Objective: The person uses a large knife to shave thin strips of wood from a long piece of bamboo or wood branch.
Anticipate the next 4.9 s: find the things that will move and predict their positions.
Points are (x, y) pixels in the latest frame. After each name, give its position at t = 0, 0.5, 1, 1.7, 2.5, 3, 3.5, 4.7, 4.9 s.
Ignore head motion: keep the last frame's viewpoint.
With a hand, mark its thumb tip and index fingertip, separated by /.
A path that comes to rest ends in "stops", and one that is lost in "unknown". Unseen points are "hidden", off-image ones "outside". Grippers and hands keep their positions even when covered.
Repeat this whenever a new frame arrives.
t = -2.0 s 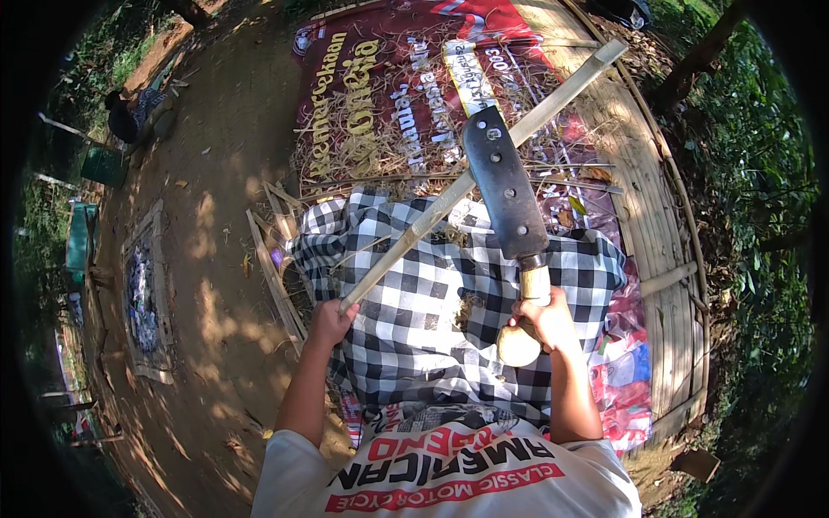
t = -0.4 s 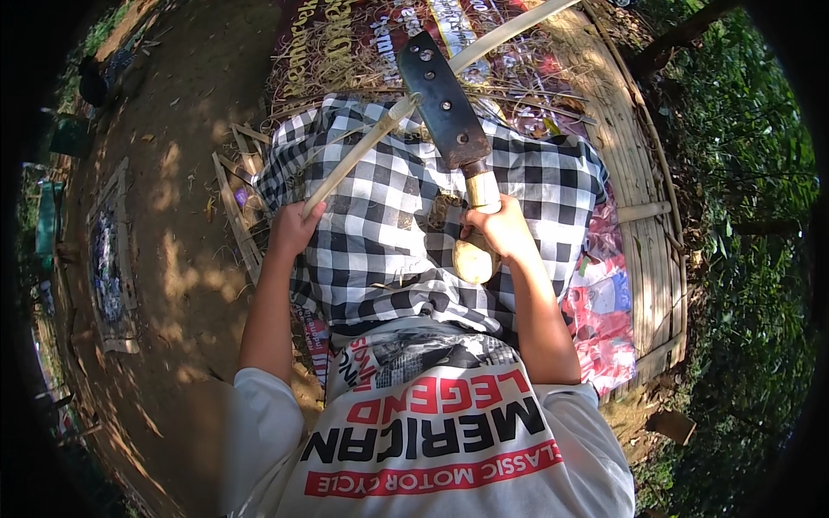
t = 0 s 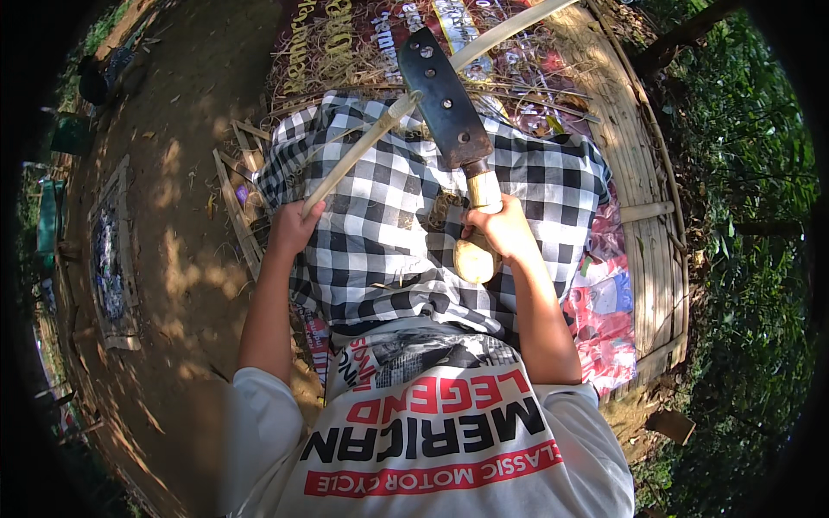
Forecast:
large knife with perforated blade and wooden handle: (465, 149) (504, 130) (502, 137) (469, 158) (468, 151) (464, 163) (484, 143) (526, 105) (526, 108)
long bamboo strip: (427, 88) (429, 88) (432, 94) (437, 105) (435, 120) (440, 122) (446, 125) (464, 176) (468, 179)
left hand: (323, 203)/(309, 218) (326, 205)/(310, 220) (325, 210)/(309, 226) (326, 222)/(308, 236) (327, 224)/(310, 234) (324, 224)/(304, 234) (328, 223)/(305, 229) (367, 351)/(375, 355) (364, 350)/(372, 354)
right hand: (466, 217)/(468, 209) (493, 205)/(494, 202) (500, 213)/(500, 208) (474, 231)/(478, 224) (477, 227)/(476, 220) (478, 235)/(477, 230) (482, 220)/(480, 213) (488, 171)/(492, 157) (486, 179)/(489, 163)

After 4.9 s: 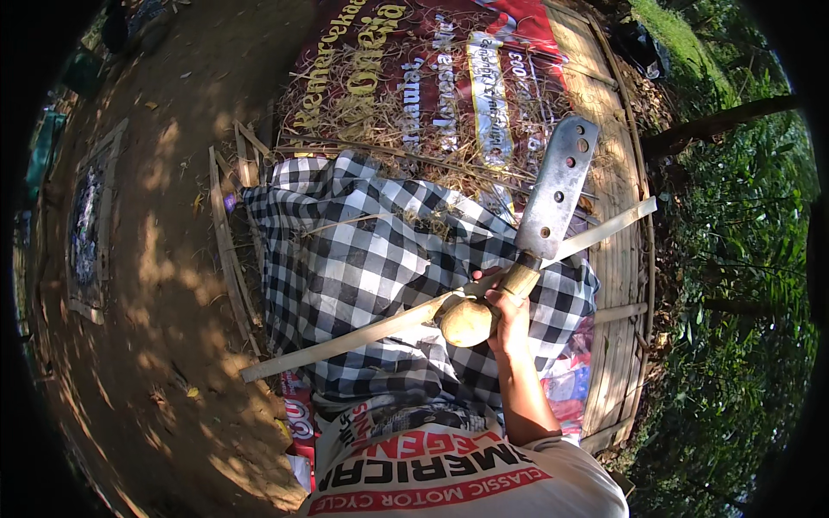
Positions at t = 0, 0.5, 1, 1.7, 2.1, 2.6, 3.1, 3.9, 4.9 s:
large knife with perforated blade and wooden handle: (544, 234) (537, 246) (531, 243) (521, 245) (513, 241) (497, 224) (504, 250) (492, 261) (499, 267)
long bamboo strip: (471, 291) (462, 299) (466, 294) (462, 294) (460, 289) (452, 272) (432, 235) stops
left hand: (336, 398)/(341, 401) (330, 404)/(336, 407) (327, 410)/(332, 413) (324, 418)/(329, 421) (316, 438)/(320, 441) (307, 352)/(291, 334) (328, 341)/(308, 346) (334, 329)/(314, 342) (335, 327)/(310, 340)
right hand: (488, 296)/(495, 280) (485, 300)/(491, 291) (479, 299)/(486, 287) (471, 300)/(480, 290) (463, 299)/(472, 288) (449, 286)/(456, 273) (493, 323)/(493, 314) (485, 338)/(486, 333) (484, 341)/(484, 339)

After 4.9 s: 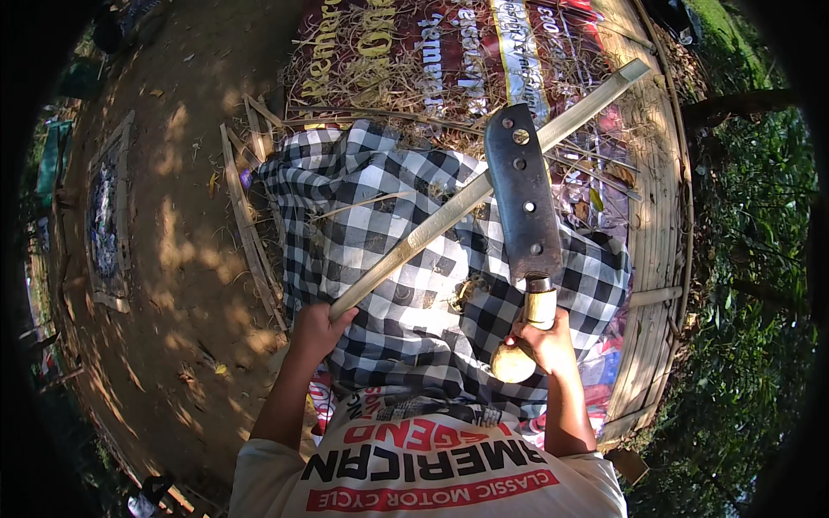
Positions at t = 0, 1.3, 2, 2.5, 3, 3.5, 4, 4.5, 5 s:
large knife with perforated blade and wooden handle: (535, 249) (512, 247) (547, 234) (505, 256) (466, 278) (429, 303) (565, 214) (593, 192) (609, 210)
long bamboo strip: (464, 202) (460, 224) (463, 213) (458, 216) (461, 211) (462, 203) (461, 200) (471, 219) (476, 215)
left hand: (356, 311)/(331, 324) (343, 314)/(334, 311) (346, 311)/(337, 308) (347, 311)/(335, 309) (344, 308)/(334, 308) (344, 306)/(334, 308) (343, 307)/(332, 307) (336, 308)/(328, 309) (337, 302)/(328, 307)
right hand: (515, 330)/(516, 328) (506, 324)/(512, 318) (516, 322)/(521, 313) (497, 340)/(500, 331) (485, 347)/(488, 338) (471, 365)/(474, 350) (535, 291)/(544, 287) (560, 266)/(568, 263) (569, 285)/(573, 281)

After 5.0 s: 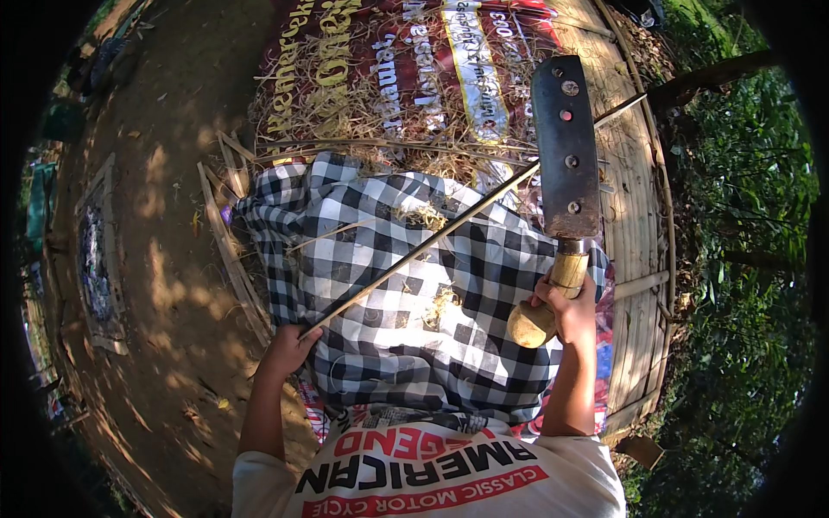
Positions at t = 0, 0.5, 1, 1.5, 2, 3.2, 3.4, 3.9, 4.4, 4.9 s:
large knife with perforated blade and wooden handle: (571, 208) (513, 243) (522, 222) (518, 235) (515, 229) (464, 285) (493, 266) (457, 295) (473, 280) (433, 314)
right hand: (539, 289)/(543, 285) (513, 323)/(521, 314) (506, 300)/(516, 291) (508, 312)/(517, 296) (515, 310)/(522, 293) (486, 358)/(485, 337) (488, 349)/(491, 328) (467, 370)/(466, 349) (481, 360)/(483, 346) (466, 379)/(461, 361)

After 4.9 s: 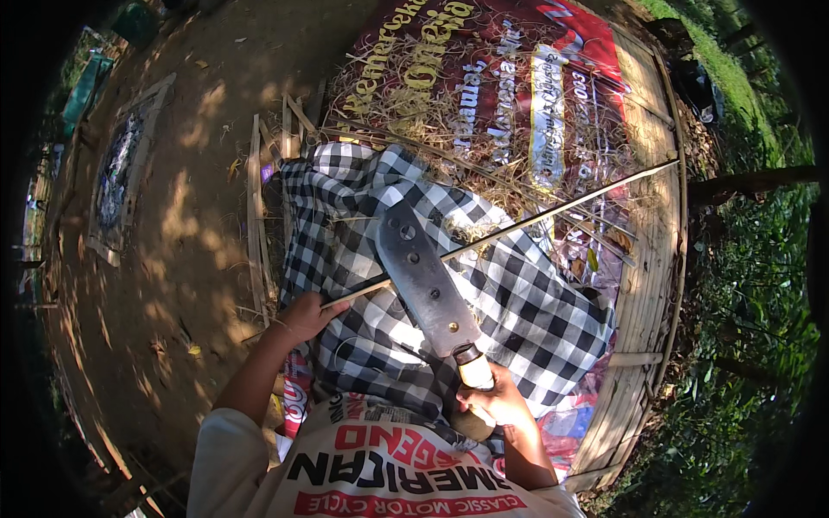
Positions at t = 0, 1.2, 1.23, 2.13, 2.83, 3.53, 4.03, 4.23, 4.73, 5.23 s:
large knife with perforated blade and wooden handle: (451, 326) (549, 267) (559, 267) (547, 270) (564, 271) (581, 264) (574, 265) (533, 280) (539, 278) (557, 268)
left hand: (347, 305)/(319, 314) (344, 310)/(324, 314) (345, 310)/(325, 314) (349, 322)/(328, 317) (339, 319)/(326, 317) (341, 317)/(331, 313) stops
right hand: (463, 396)/(463, 377) (519, 338)/(528, 330) (526, 333)/(536, 326) (518, 336)/(527, 327) (534, 335)/(542, 327) (556, 335)/(564, 323) (545, 330)/(554, 321) (518, 348)/(523, 333) (530, 346)/(535, 331) (541, 338)/(548, 322)

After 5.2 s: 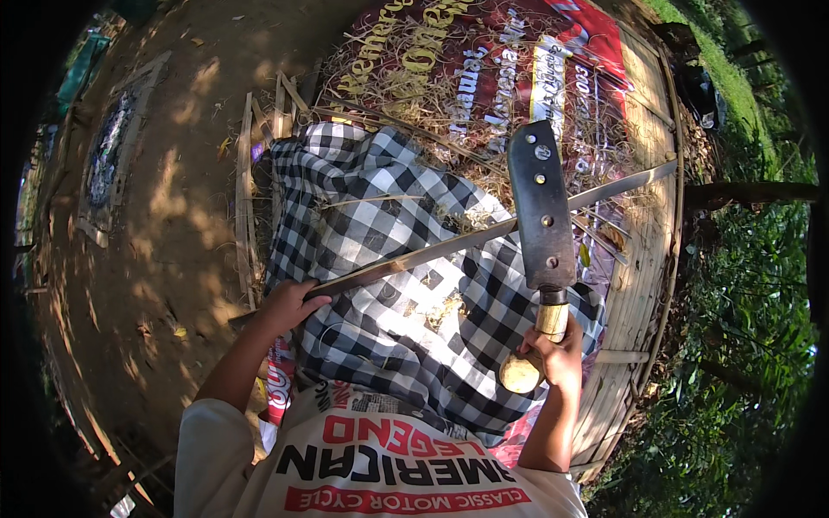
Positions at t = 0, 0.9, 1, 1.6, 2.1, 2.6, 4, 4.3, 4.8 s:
large knife with perforated blade and wooden handle: (551, 263) (453, 292) (478, 277) (523, 268) (455, 299) (538, 245) (602, 308) (596, 291) (584, 252)
long bamboo strip: (466, 241) (446, 251) (447, 249) (456, 243) (462, 241) (476, 268) (517, 318) (500, 308) (493, 281)
left hand: (330, 299)/(319, 293) (334, 299)/(321, 293) (335, 300)/(323, 294) (334, 300)/(324, 292) (331, 300)/(317, 296) (334, 309)/(318, 304) (257, 384)/(257, 382) (233, 391)/(238, 391) (318, 340)/(307, 329)
right hand: (530, 333)/(538, 317) (468, 361)/(468, 335) (482, 351)/(485, 328) (506, 341)/(511, 319) (457, 370)/(464, 348) (492, 306)/(507, 277) (545, 327)/(548, 299) (533, 319)/(538, 292) (506, 298)/(524, 272)

